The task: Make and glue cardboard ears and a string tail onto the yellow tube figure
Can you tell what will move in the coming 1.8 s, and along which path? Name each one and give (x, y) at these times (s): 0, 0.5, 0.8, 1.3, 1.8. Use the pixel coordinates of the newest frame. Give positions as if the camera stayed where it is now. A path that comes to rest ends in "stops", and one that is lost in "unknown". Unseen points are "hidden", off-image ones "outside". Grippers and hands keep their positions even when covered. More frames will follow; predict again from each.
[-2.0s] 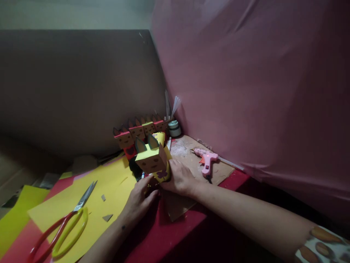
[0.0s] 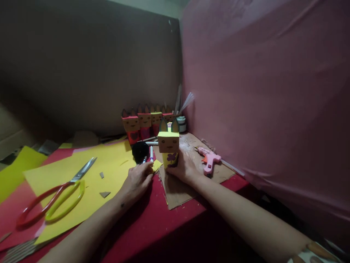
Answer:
yellow tube figure with cardboard head and ears: (169, 146) (169, 144) (173, 144) (171, 145) (176, 143)

